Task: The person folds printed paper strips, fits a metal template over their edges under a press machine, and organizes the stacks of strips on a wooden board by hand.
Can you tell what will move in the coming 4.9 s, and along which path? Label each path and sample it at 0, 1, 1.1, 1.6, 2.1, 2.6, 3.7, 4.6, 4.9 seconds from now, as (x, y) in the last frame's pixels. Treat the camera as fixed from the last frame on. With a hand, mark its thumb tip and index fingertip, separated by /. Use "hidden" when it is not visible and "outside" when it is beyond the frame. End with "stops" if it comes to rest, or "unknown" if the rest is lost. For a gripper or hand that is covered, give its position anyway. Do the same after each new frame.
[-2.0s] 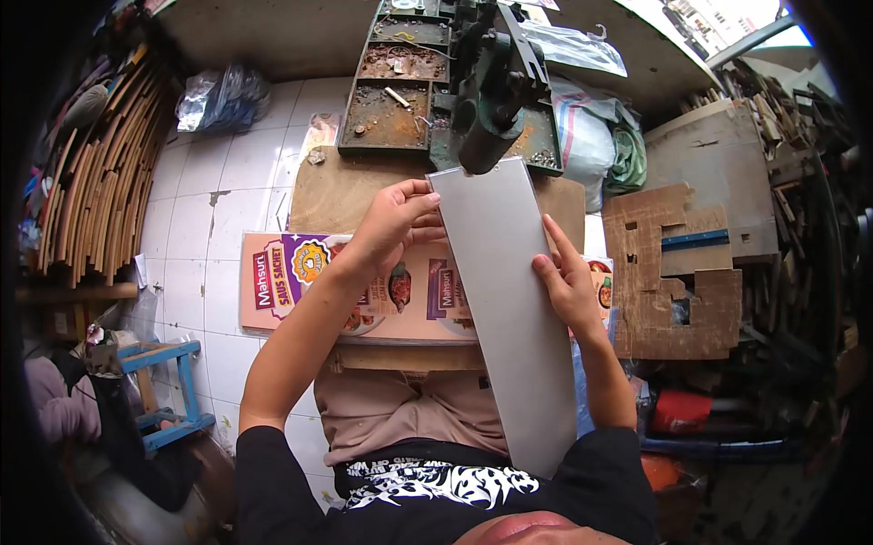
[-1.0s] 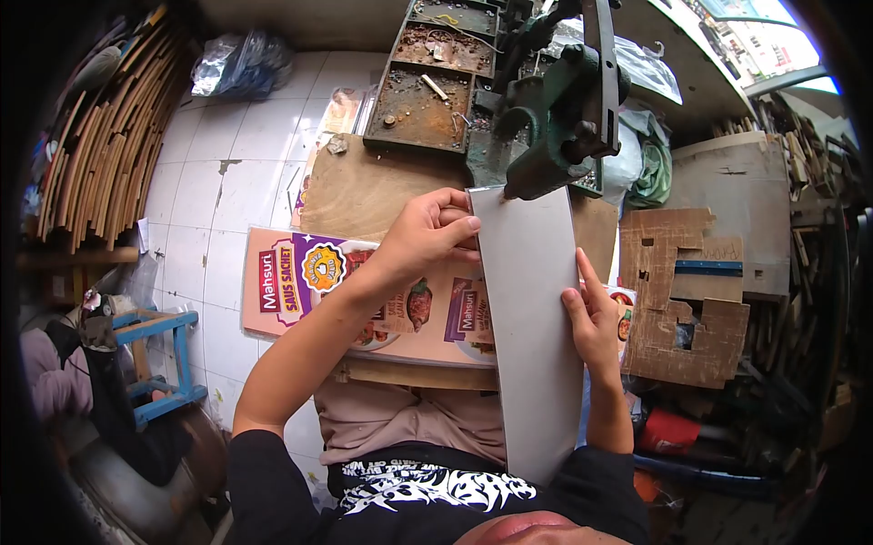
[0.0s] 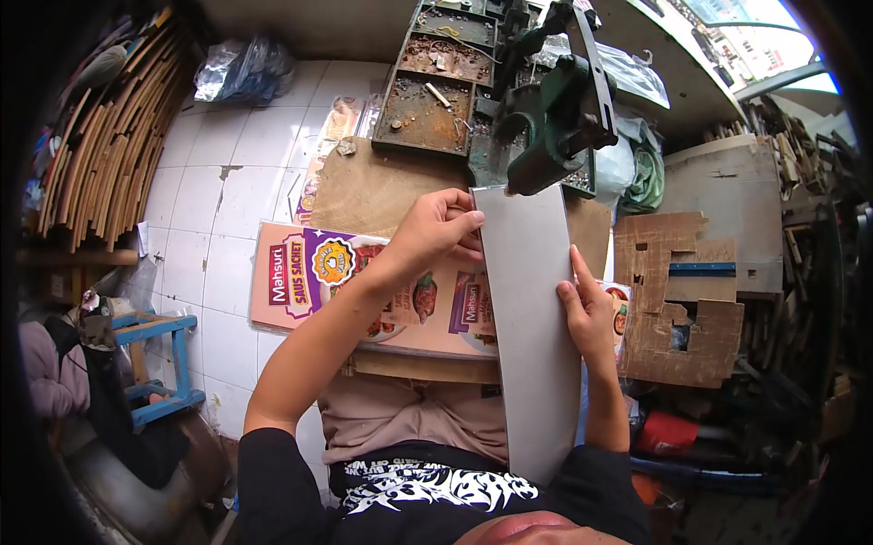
printed paper strip with grey back: (532, 324) (539, 348) (548, 357) (567, 457) (524, 479) (471, 466) (470, 436) (472, 298) (476, 296)
left hand: (482, 214)/(483, 214) (479, 207)/(479, 218) (468, 197)/(479, 217) (502, 311)/(517, 309) (462, 390)/(446, 384) (389, 427)/(390, 414) (216, 379)/(221, 373) (270, 248)/(271, 240) (269, 250)/(273, 244)
right hand: (562, 282)/(577, 244) (575, 294)/(584, 259) (585, 308)/(588, 280) (585, 420)/(517, 456) (511, 433)/(463, 475) (450, 450)/(415, 450) (647, 444)/(623, 413) (622, 306)/(617, 311) (623, 307)/(617, 311)

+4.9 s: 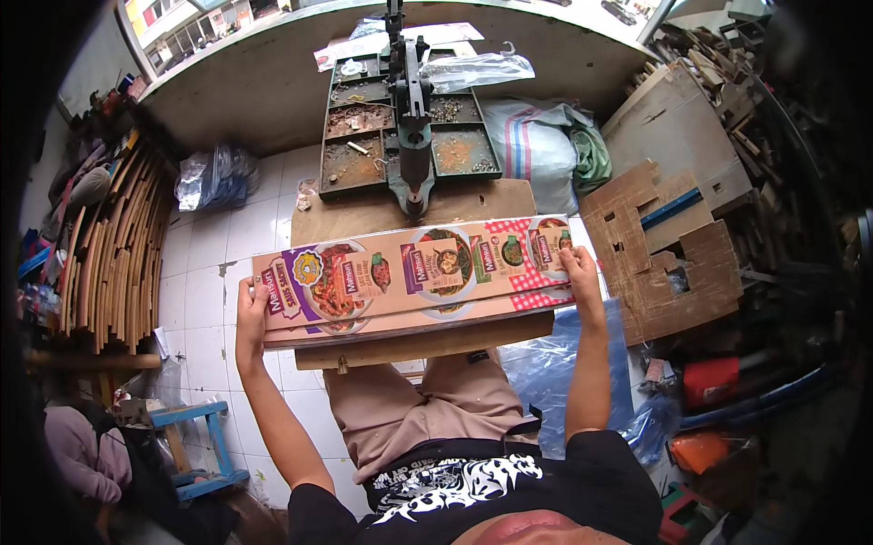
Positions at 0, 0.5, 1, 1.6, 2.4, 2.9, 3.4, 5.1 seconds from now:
printed paper strip with grey back: (412, 270) (413, 269) (405, 268) (405, 261) (405, 365) (403, 357) stops
stack of printed paper strips: (416, 319) (416, 319) (415, 316) (415, 308) (406, 270) stops
left hand: (263, 283)/(266, 281) (262, 280)/(265, 276) (262, 279)/(265, 278) (262, 273)/(264, 269) (269, 367)/(266, 363) (263, 356)/(254, 349) (258, 291)/(246, 274) unknown
right hand: (563, 249)/(562, 257) (564, 247)/(562, 256) (563, 245)/(561, 255) (564, 245)/(563, 253) (566, 331)/(565, 343) (555, 330)/(555, 340) (572, 267)/(573, 263) (475, 161)/(477, 162)

